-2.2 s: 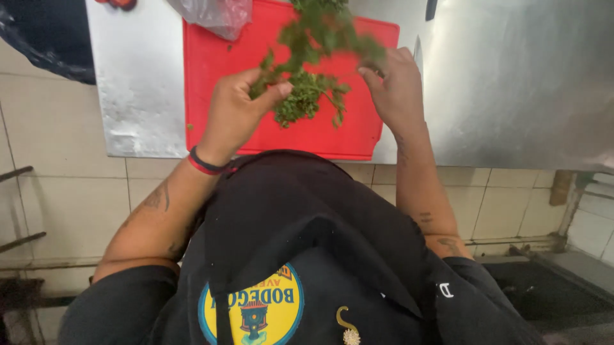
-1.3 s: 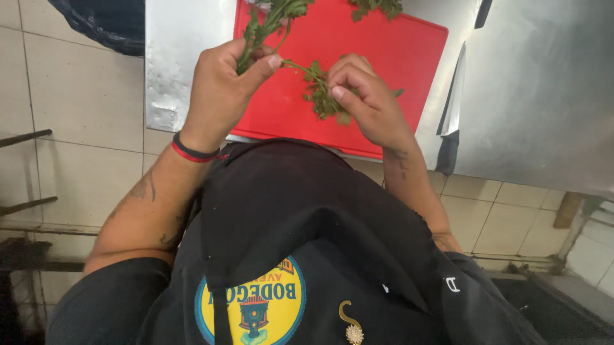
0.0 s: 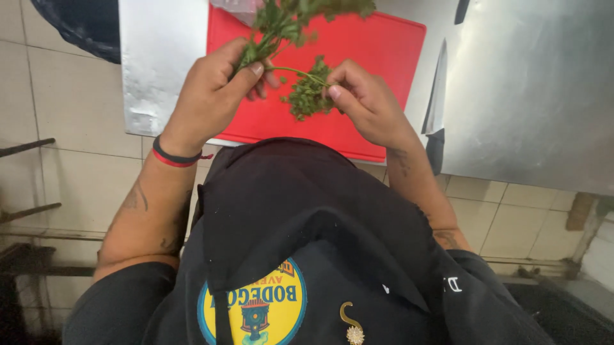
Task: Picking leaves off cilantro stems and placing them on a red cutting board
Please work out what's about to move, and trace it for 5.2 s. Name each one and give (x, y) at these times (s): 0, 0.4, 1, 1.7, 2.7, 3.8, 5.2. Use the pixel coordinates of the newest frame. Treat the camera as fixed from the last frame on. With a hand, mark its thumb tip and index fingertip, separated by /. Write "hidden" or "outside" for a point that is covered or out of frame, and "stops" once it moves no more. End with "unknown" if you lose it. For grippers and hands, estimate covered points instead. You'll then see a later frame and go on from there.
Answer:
bunch of cilantro sprigs: (269, 38) (217, 32) (306, 66) (251, 41) (259, 25) (264, 56) (284, 38)
left hand: (260, 65)/(275, 54) (235, 62)/(235, 62) (309, 89)/(303, 88) (265, 75)/(258, 75) (286, 45)/(288, 59) (279, 88)/(275, 75) (284, 82)/(300, 63)
right hand: (331, 87)/(332, 94) (283, 84)/(295, 62) (334, 82)/(329, 74) (364, 65)/(367, 56) (360, 75)/(356, 51) (287, 91)/(284, 85) (305, 56)/(306, 50)

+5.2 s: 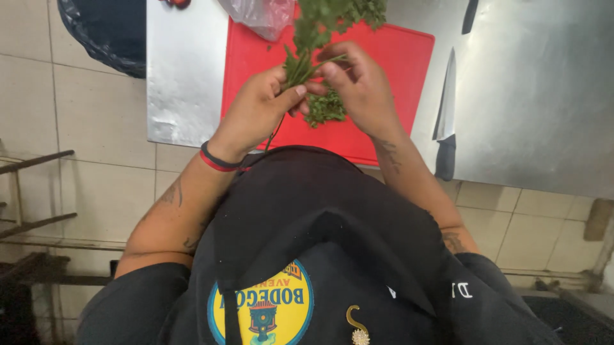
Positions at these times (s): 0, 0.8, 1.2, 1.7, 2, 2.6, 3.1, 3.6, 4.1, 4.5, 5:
bunch of cilantro sprigs: (307, 48) (291, 27) (344, 43) (261, 29) (294, 35) (324, 41) (313, 53) (292, 43) (362, 52) (364, 37) (320, 35)
left hand: (306, 89)/(321, 71) (306, 61)/(300, 42) (339, 83)/(337, 62) (275, 68)/(269, 49) (282, 71)/(276, 67) (329, 80)/(305, 87) (306, 94)/(288, 95) (280, 74)/(278, 80) (341, 90)/(328, 102) (345, 83)/(339, 94) (319, 76)/(307, 82)
right hand: (327, 63)/(326, 59) (338, 84)/(342, 67) (349, 73)/(345, 59) (315, 52)/(314, 47) (321, 51)/(321, 44) (395, 76)/(389, 65) (299, 84)/(326, 87) (291, 71)/(295, 69) (381, 79)/(379, 81) (429, 64)/(427, 64) (357, 71)/(361, 63)

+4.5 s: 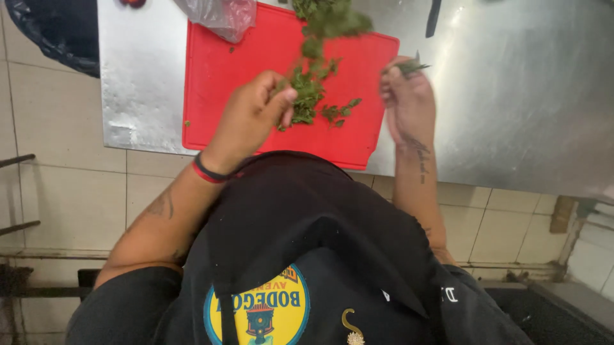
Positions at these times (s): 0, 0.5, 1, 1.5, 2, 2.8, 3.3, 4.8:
bunch of cilantro sprigs: (312, 48) (268, 44) (301, 37) (318, 58) (257, 46) (310, 67) (291, 71) (292, 79)
left hand: (295, 93)/(290, 104) (269, 86)/(258, 92) (282, 82)/(279, 99) (292, 89)/(298, 110) (236, 71)/(235, 82) (301, 82)/(293, 90) (287, 89)/(292, 96) (303, 105)/(295, 118)
right hand: (382, 74)/(381, 73) (303, 82)/(306, 74) (336, 90)/(339, 90) (311, 80)/(327, 82) (274, 70)/(275, 59) (368, 90)/(394, 74) (296, 85)/(311, 81) (334, 93)/(347, 91)

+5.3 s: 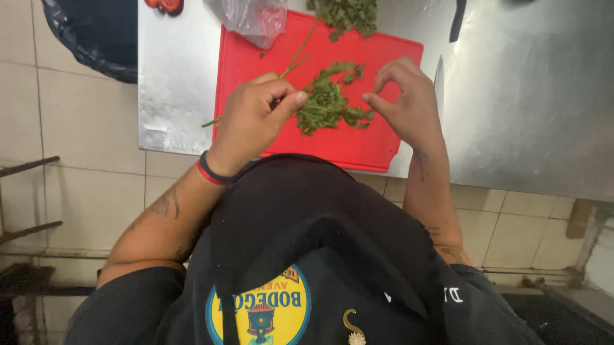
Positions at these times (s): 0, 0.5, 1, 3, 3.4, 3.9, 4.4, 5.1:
bunch of cilantro sprigs: (283, 77) (299, 92) (257, 83) hidden hidden hidden hidden hidden
left hand: (305, 93)/(296, 110) (320, 107)/(301, 117) (269, 80)/(266, 93) unknown
right hand: (365, 91)/(378, 93) (330, 97)/(339, 98) (361, 93)/(355, 76) (372, 145)/(384, 131) (359, 105)/(351, 97) (354, 40)/(350, 25) (344, 18)/(351, 12) (368, 15)/(371, 7)

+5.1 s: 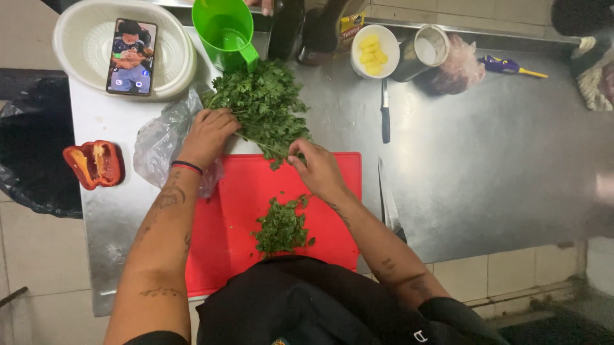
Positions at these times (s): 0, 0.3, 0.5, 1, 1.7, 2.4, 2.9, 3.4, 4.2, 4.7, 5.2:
few long cilantro sprigs: (283, 151) (297, 156) (305, 155) (295, 196) (242, 213) (266, 220) (250, 225) (253, 243) (289, 229) (290, 215) (284, 210)
left hand: (232, 131)/(235, 131) (232, 130)/(236, 131) (216, 138)/(239, 117) (253, 182)/(258, 155) (257, 229)/(262, 228) (271, 240)/(260, 241) (257, 248)/(254, 239) (269, 257)/(268, 251) (281, 250)/(281, 246) (283, 258)/(284, 252) (283, 241)/(286, 235)
right hand: (289, 160)/(290, 154) (316, 165)/(317, 160) (339, 164)/(343, 163) (313, 215)/(319, 212) (281, 244)/(269, 205) (281, 232)/(278, 222) (296, 237)/(301, 220) (281, 275)/(285, 249) (294, 263)/(287, 239) (293, 248)/(289, 234) (289, 237)/(287, 224)

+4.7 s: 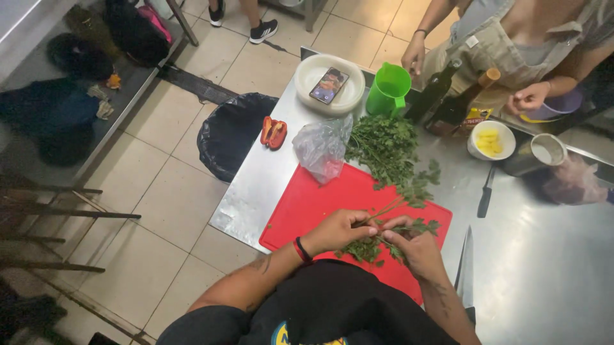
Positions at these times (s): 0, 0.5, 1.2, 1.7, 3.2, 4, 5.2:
few long cilantro sprigs: (395, 204) (389, 203) (389, 205) (358, 179) (385, 201) (372, 203) (370, 215)
left hand: (377, 231)/(378, 229) (378, 225)/(382, 224) (371, 223)/(372, 224) (354, 201)/(356, 202) (378, 225)/(374, 219) (369, 217)/(363, 221) (362, 235)/(359, 234)
right hand: (384, 234)/(385, 224) (383, 227)/(385, 218) (386, 234)/(390, 235) (376, 239)/(378, 227) (382, 222)/(384, 216) (383, 233)/(382, 224) (392, 231)/(400, 230)

